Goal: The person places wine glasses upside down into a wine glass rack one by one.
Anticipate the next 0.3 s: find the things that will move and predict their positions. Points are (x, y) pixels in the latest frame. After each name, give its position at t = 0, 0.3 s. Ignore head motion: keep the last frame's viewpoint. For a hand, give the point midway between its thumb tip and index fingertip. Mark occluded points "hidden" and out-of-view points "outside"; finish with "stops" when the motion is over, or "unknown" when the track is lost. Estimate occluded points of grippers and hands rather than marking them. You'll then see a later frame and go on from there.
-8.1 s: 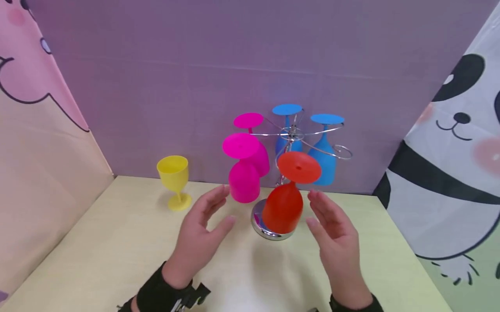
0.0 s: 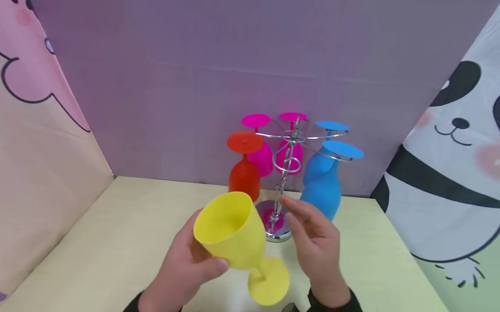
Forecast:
yellow plastic wine glass: (238, 240) (231, 233)
left hand: (231, 229) (217, 225)
right hand: (291, 209) (271, 212)

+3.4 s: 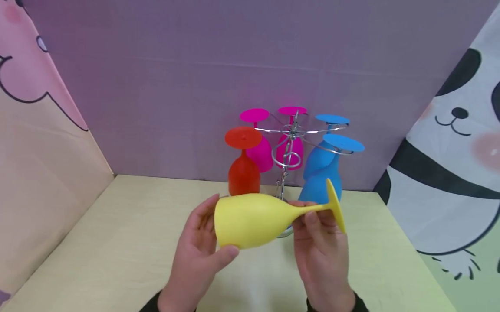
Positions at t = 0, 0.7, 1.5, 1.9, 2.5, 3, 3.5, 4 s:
yellow plastic wine glass: (267, 218) (271, 245) (265, 253) (263, 246) (242, 220) (245, 216) (246, 214) (267, 213)
left hand: (229, 218) (242, 234) (262, 261) (259, 254) (237, 229) (237, 222) (238, 222) (258, 218)
right hand: (310, 203) (292, 216) (279, 224) (279, 218) (256, 222) (257, 219) (256, 222) (276, 219)

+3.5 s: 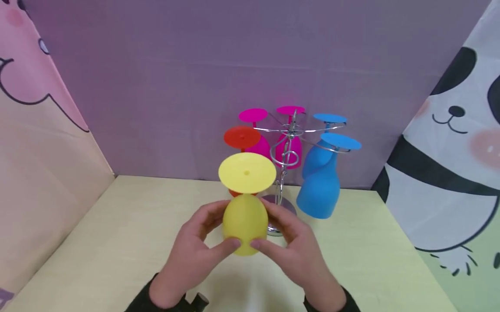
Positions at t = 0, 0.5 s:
yellow plastic wine glass: (245, 212) (266, 211)
left hand: (238, 220) (257, 216)
right hand: (255, 220) (275, 217)

